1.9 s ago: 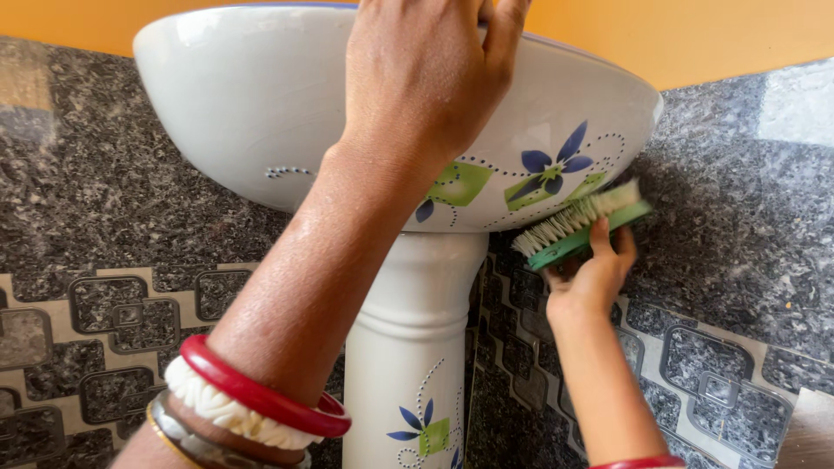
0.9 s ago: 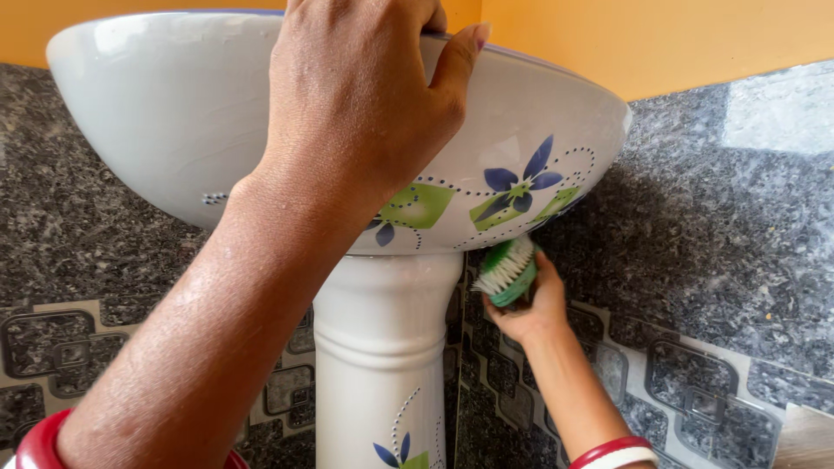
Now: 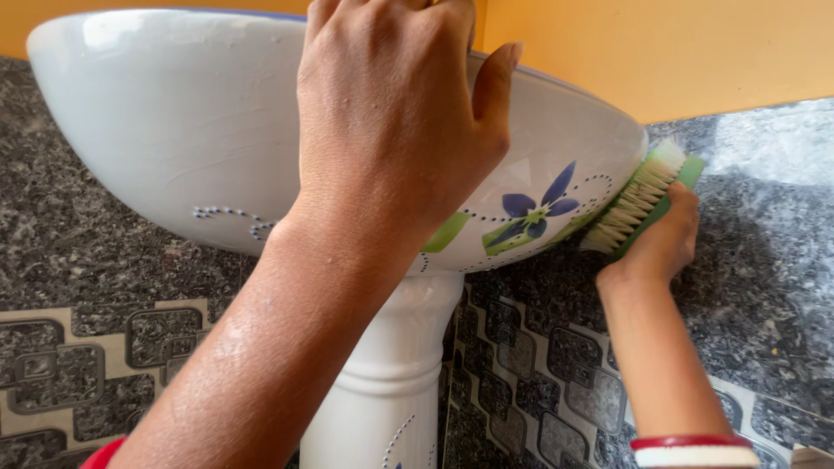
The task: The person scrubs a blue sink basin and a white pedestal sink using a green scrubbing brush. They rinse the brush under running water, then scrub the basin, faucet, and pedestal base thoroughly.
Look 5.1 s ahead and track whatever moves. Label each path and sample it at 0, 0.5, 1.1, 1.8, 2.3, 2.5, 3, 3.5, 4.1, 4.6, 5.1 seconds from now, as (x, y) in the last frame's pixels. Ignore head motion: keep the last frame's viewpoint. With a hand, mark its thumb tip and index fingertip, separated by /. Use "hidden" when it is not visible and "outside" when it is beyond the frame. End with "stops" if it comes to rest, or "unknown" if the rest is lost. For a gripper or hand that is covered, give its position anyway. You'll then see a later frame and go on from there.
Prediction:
green scrubbing brush: (644, 199) (509, 288) outside (299, 393) (305, 351) (289, 292) outside (395, 337) (452, 398) outside (443, 380)
right hand: (675, 188)/(660, 175) (517, 282)/(532, 274) outside (320, 419)/(294, 402) (329, 380)/(313, 363) (310, 329)/(290, 310) outside (382, 373)/(374, 340) (449, 406)/(467, 374) outside/(468, 455) (410, 416)/(439, 381)

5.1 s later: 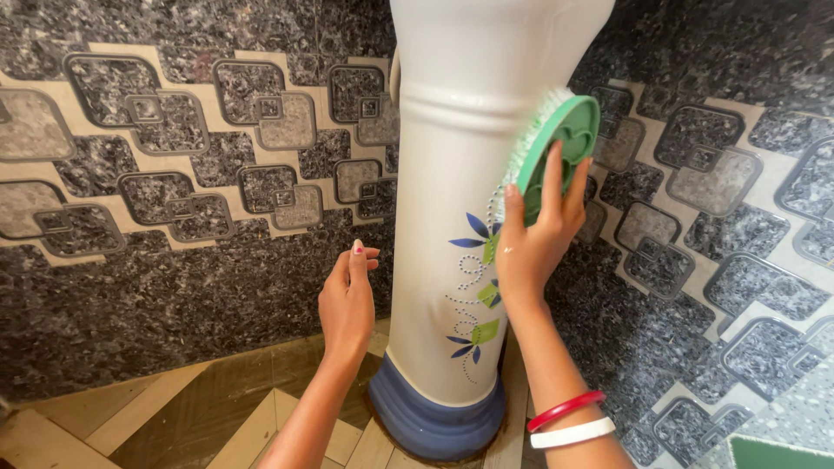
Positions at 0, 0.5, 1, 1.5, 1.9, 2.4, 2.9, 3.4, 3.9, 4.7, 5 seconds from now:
green scrubbing brush: (554, 156) (440, 291) (486, 248) (450, 317) (465, 223) (408, 338) (407, 183) (394, 339) (386, 180) (403, 374) (417, 249)
left hand: (354, 248)/(372, 257) (350, 249)/(368, 256) (352, 260)/(367, 268) (344, 270)/(363, 281) (349, 278)/(372, 288) (343, 304)/(366, 315) (346, 307)/(368, 320) (356, 314)/(359, 327) (337, 322)/(333, 331) (342, 328)/(340, 342) (345, 330)/(337, 339)
right hand: (510, 196)/(549, 158) (475, 322)/(430, 303) (489, 286)/(468, 263) (487, 336)/(438, 329) (479, 264)/(447, 238) (434, 361)/(405, 342) (418, 219)/(392, 189) (403, 365)/(392, 344) (411, 233)/(388, 201) (396, 400)/(380, 379) (437, 290)/(407, 265)

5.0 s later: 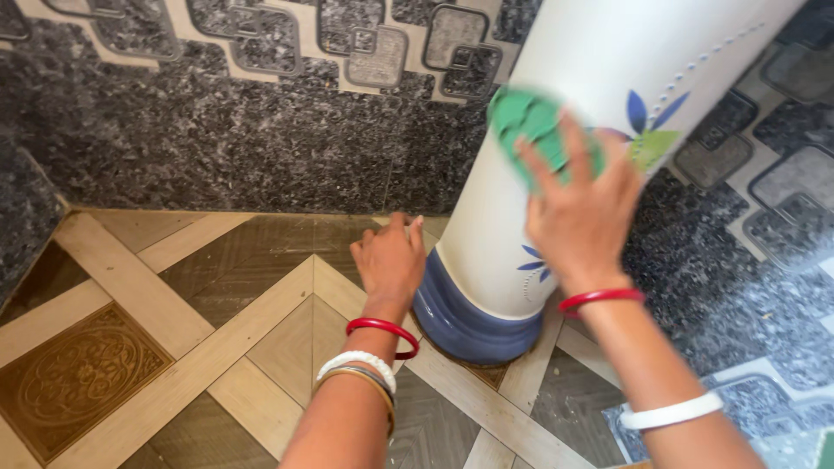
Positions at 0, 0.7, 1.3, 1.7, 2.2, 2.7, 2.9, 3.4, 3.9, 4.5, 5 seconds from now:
green scrubbing brush: (543, 135) (547, 323) (710, 148) (582, 290) (659, 206) (589, 272) (554, 314) (673, 212) (577, 292) (656, 217) (566, 311)
left hand: (419, 220)/(405, 228) (417, 235)/(400, 239) (419, 237)/(405, 252) (442, 233)/(431, 246) (568, 190)/(523, 125) (611, 214)/(559, 122) (618, 213)/(579, 125) (594, 188)/(550, 125) (590, 195)/(564, 127) (586, 196)/(565, 128) (576, 189)/(565, 129)
right hand: (549, 194)/(526, 154) (555, 304)/(568, 304) (697, 142)/(772, 122) (582, 279)/(605, 280) (674, 207)/(681, 197) (595, 269)/(602, 267) (560, 305)/(572, 314) (641, 223)/(678, 208) (581, 286)/(589, 279) (658, 219)/(659, 213) (580, 295)/(579, 298)

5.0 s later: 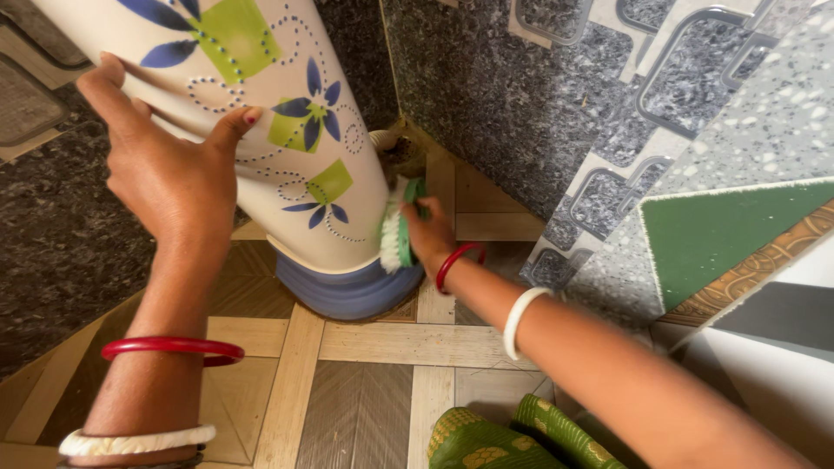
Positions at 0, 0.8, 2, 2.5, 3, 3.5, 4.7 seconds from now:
green scrubbing brush: (401, 224) (367, 78) (386, 146) (416, 208) (402, 262) (406, 151) outside
left hand: (242, 120)/(117, 70) (245, 124)/(127, 71) (241, 134)/(127, 82) (255, 128)/(145, 77) (267, 122)/(147, 70) (260, 122)/(136, 69) (98, 67)/(85, 69)
right hand: (400, 202)/(410, 201) (375, 59)/(383, 49) (370, 156)/(392, 133) (415, 194)/(424, 189) (394, 260)/(419, 261) (402, 156)/(414, 152) (235, 53)/outside

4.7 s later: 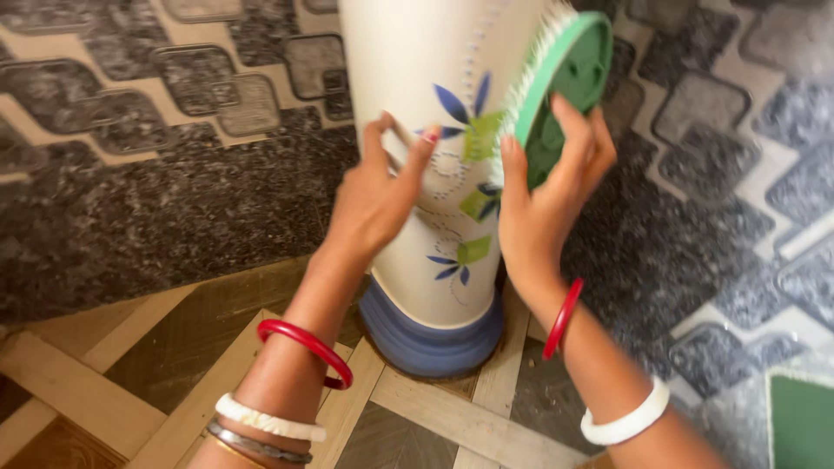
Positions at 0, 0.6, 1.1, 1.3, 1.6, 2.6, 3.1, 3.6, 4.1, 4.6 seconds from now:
green scrubbing brush: (558, 98) (405, 281) (484, 112) (416, 225) (409, 321) (345, 266) (373, 340) (383, 347) (408, 353) (434, 359)
left hand: (434, 137)/(381, 120) (394, 147)/(371, 121) (315, 123)/(316, 118) (313, 162)/(309, 160) (326, 165)/(321, 164) (275, 223)/(244, 215) (262, 255)/(278, 277) (263, 262)/(284, 290) (313, 268)/(324, 293) (315, 263)/(323, 292)
right hand: (504, 149)/(553, 118) (437, 305)/(397, 296) (467, 183)/(455, 151) (430, 251)/(398, 244) (428, 340)/(394, 338) (348, 298)/(335, 279) (399, 357)/(372, 348) (414, 366)/(386, 354) (345, 349)/(328, 317) (462, 377)/(430, 373)

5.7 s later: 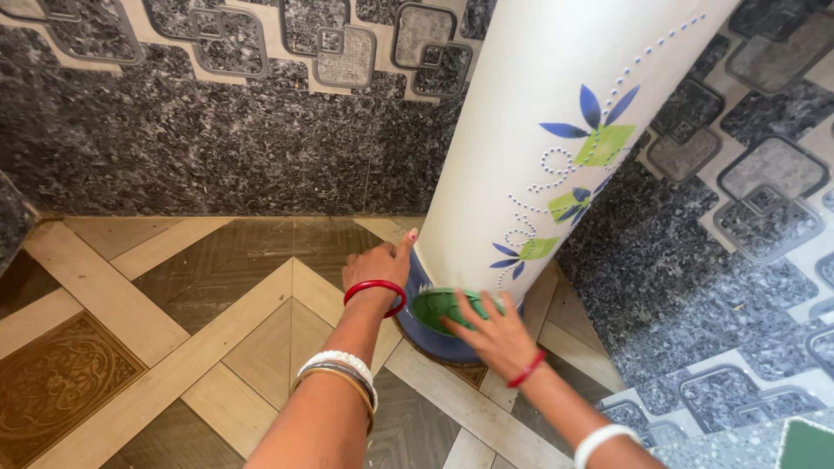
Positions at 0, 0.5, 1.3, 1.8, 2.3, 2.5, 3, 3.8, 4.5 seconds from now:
green scrubbing brush: (451, 310) (598, 211) (521, 315) (634, 185) (504, 334) (464, 350) (530, 315) (521, 295) (485, 306)
left hand: (411, 234)/(396, 256) (417, 240)/(400, 261) (424, 249)/(404, 266) (412, 246)/(392, 266) (416, 248)/(394, 266) (418, 251)/(396, 268) (416, 253)/(395, 271) (413, 246)/(391, 263) (410, 250)/(389, 269)
right hand: (472, 330)/(445, 315) (570, 253)/(594, 226) (536, 303)/(528, 310) (650, 199)/(647, 180) (509, 325)/(527, 336) (468, 336)/(492, 350) (542, 309)/(537, 312) (481, 322)/(530, 307) (510, 323)/(478, 313)

